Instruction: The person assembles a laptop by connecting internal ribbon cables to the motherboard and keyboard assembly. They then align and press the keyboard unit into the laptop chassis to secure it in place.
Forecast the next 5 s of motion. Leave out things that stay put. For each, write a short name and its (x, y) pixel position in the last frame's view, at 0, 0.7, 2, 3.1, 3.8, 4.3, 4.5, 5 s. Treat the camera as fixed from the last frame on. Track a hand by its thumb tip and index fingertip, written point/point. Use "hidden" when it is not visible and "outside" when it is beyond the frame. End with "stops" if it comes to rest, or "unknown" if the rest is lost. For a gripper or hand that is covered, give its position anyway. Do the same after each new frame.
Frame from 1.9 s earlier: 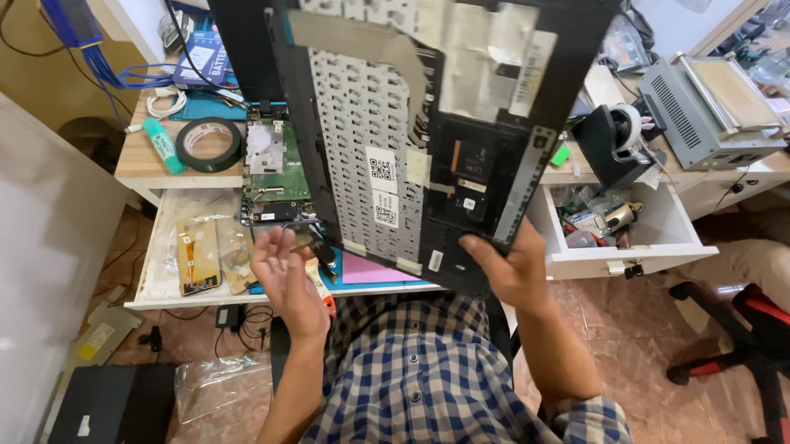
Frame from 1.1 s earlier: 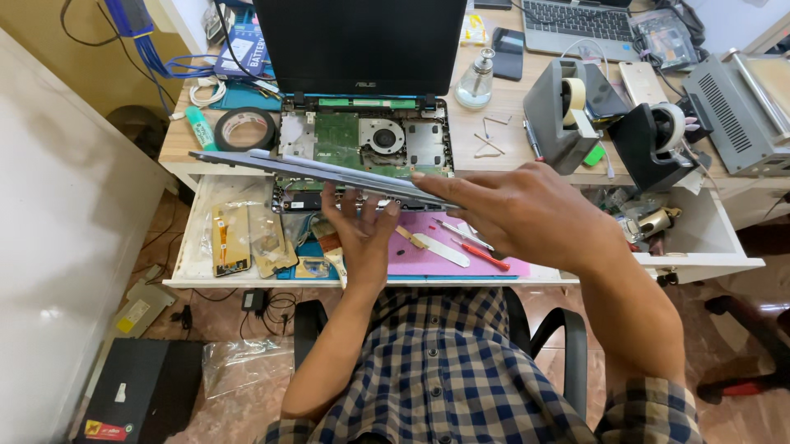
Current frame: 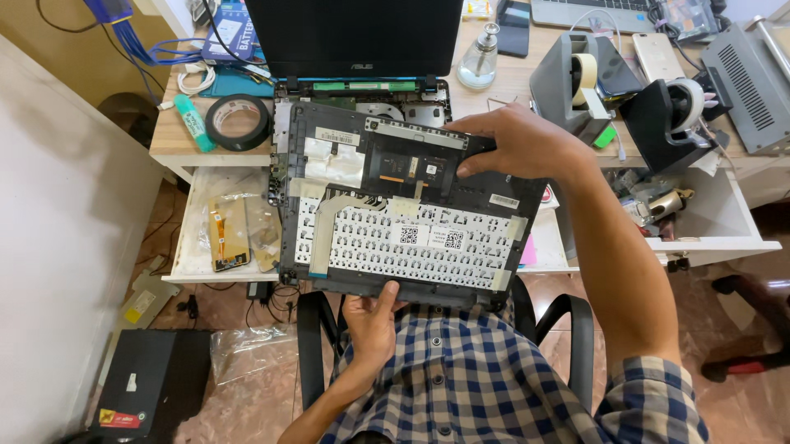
laptop keyboard palmrest assembly: (407, 206) (402, 202) (335, 95) (343, 107) (338, 142) (363, 160) (333, 249) (324, 251)
left hand: (393, 295)/(376, 272) (393, 293)/(379, 283) (334, 242)/(325, 227) (317, 245)/(308, 230) (356, 253)/(332, 235) (328, 251)/(341, 231) (291, 247)/(320, 232) (284, 269)/(307, 255)
right hand: (462, 182)/(445, 134) (454, 180)/(444, 138) (432, 108)/(442, 87) (443, 111)/(449, 73) (445, 159)/(453, 104) (464, 173)/(465, 137) (434, 273)/(430, 266) (429, 293)/(408, 282)

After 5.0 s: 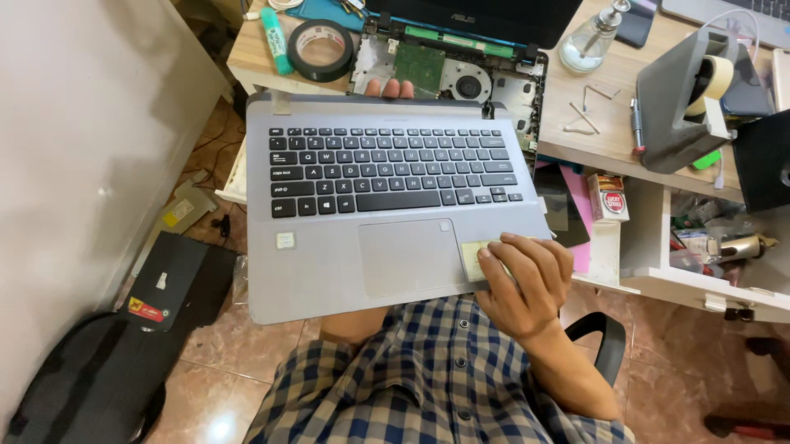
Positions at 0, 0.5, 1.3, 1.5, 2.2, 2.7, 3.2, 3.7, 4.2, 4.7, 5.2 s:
laptop keyboard palmrest assembly: (389, 203) (388, 214) (476, 174) (463, 189) (468, 203) (475, 205) (479, 203) (515, 228) (496, 276) (488, 297) (486, 296)
left hand: (339, 211)/(364, 203) (339, 219)/(363, 215) (420, 289)/(423, 265) (416, 303)/(417, 293) (425, 306)/(416, 315) (430, 305)/(418, 317) (432, 304)/(419, 314) (426, 365)/(412, 365) (476, 227)/(484, 180) (482, 256)/(490, 227) (479, 253)/(481, 229)
right hand: (497, 274)/(476, 258) (472, 252)/(458, 254) (568, 165)/(600, 114) (552, 171)/(573, 129) (552, 187)/(573, 145) (559, 190)/(578, 149) (563, 191)/(581, 148) (584, 208)/(601, 166) (555, 252)/(559, 216) (537, 270)/(542, 238) (533, 266)/(536, 235)

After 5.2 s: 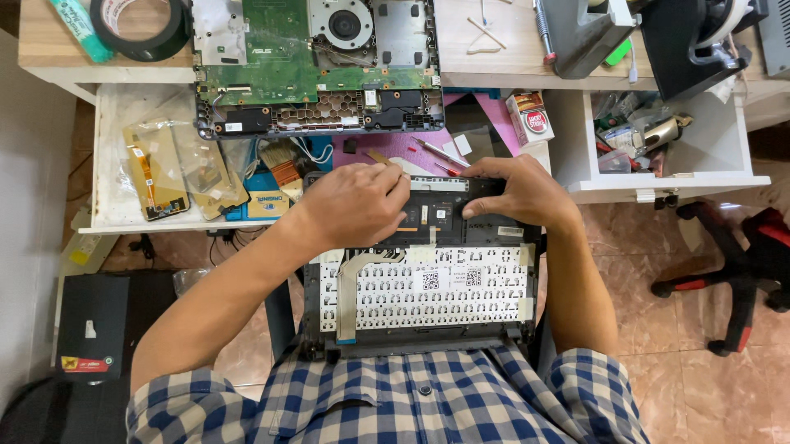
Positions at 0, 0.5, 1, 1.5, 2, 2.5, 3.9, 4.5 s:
laptop keyboard palmrest assembly: (423, 265) (420, 268) (420, 269) (422, 263) (421, 263) (420, 264) (428, 260) (439, 260)
short white ribbon cable with blue ends: (483, 49) (483, 49) (483, 49) (483, 49) (483, 49) (483, 49) (479, 109) (427, 197)
left hand: (404, 221)/(400, 195) (397, 199)/(400, 187) (402, 186)/(394, 201) (406, 185)/(398, 198) (406, 189)/(401, 195) (405, 185)/(401, 195) (404, 177)/(411, 178) (427, 208)/(426, 207)
right hand: (465, 219)/(462, 182) (463, 221)/(462, 184) (455, 216)/(455, 186) (422, 227)/(424, 219) (415, 223)/(418, 219) (426, 217)/(426, 212) (481, 130)/(483, 137) (432, 210)/(429, 217)

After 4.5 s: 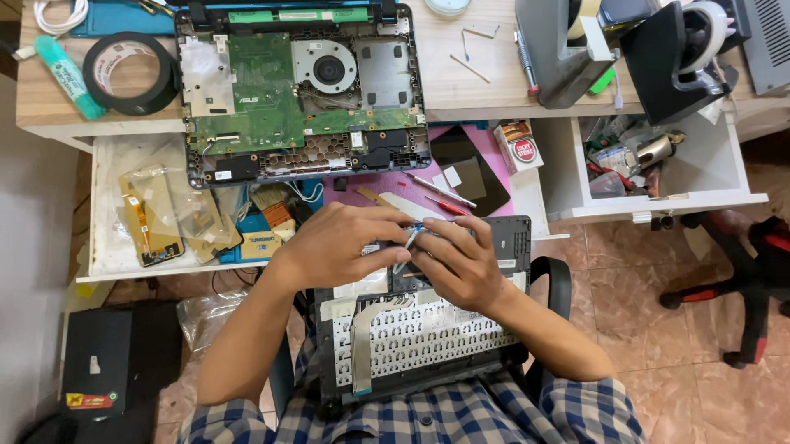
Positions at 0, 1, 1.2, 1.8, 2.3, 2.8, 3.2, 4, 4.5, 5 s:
laptop keyboard palmrest assembly: (422, 308) (415, 305) (415, 306) (413, 305) (406, 309) stops
short white ribbon cable with blue ends: (409, 244) (403, 242) (402, 239) (403, 230) (415, 270) (409, 287) stops
left hand: (408, 257)/(408, 254) (399, 255)/(401, 257) (398, 253)/(398, 257) (394, 244)/(397, 253) (392, 244)/(401, 247) (393, 247)/(399, 242) (395, 244)/(401, 239) (388, 246)/(395, 239) stops
right hand: (414, 257)/(411, 264) (403, 262)/(404, 266) (400, 272)/(402, 266) (407, 245)/(407, 251) (424, 247)/(419, 258) (408, 281)/(404, 287) (405, 278)/(406, 286) (402, 281)/(396, 283) stops

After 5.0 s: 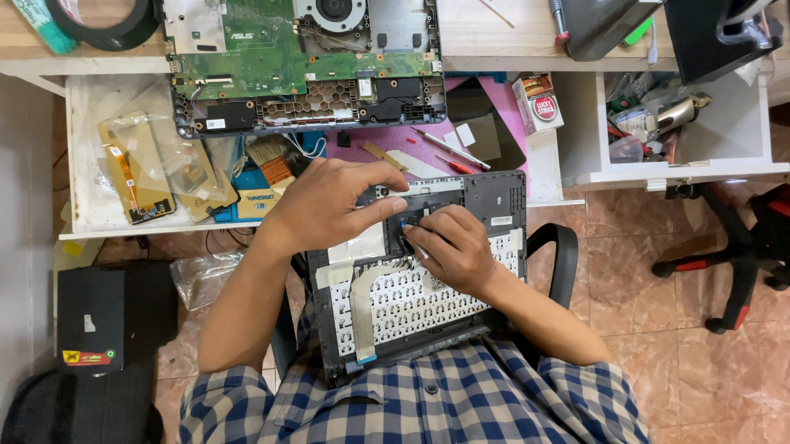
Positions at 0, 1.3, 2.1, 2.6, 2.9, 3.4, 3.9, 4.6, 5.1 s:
right hand: (412, 241)/(407, 238) (409, 240)/(408, 240) (408, 241)/(407, 241) (428, 231)/(415, 231) (412, 233)/(412, 233) stops

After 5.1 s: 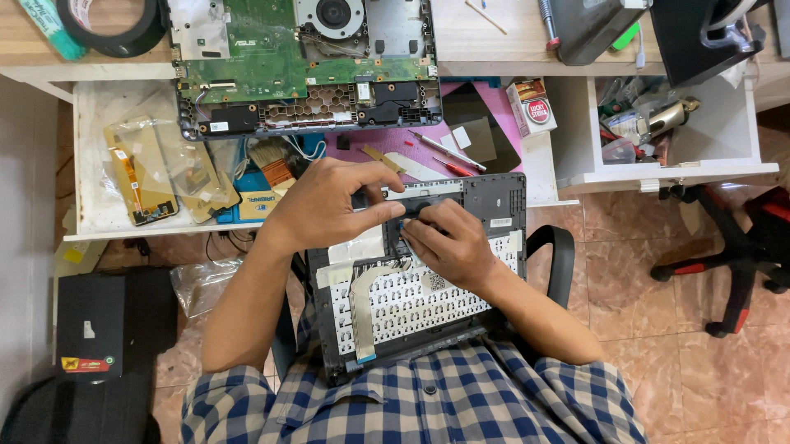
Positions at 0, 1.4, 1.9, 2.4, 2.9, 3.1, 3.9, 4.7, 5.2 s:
short white ribbon cable with blue ends: (409, 245) (407, 245) (399, 246) (392, 247) (388, 249) (386, 249) (376, 246) (381, 241) (388, 246)
L-shaped white ribbon cable: hidden hidden hidden outside outside outside outside outside (592, 64)
left hand: (398, 209)/(402, 199) (395, 214)/(400, 200) (392, 211)/(394, 139) (390, 220)/(388, 186) (396, 223)/(393, 191) (406, 197)/(404, 193) (401, 192)/(400, 188) (408, 189)/(402, 191) (418, 194)/(420, 189)
right hand: (406, 234)/(406, 234) (409, 236)/(405, 234) (566, 188)/(592, 153) (544, 209)/(562, 167) (541, 208)/(552, 173) (534, 211)/(550, 176) outside outside (507, 106)/(502, 112)

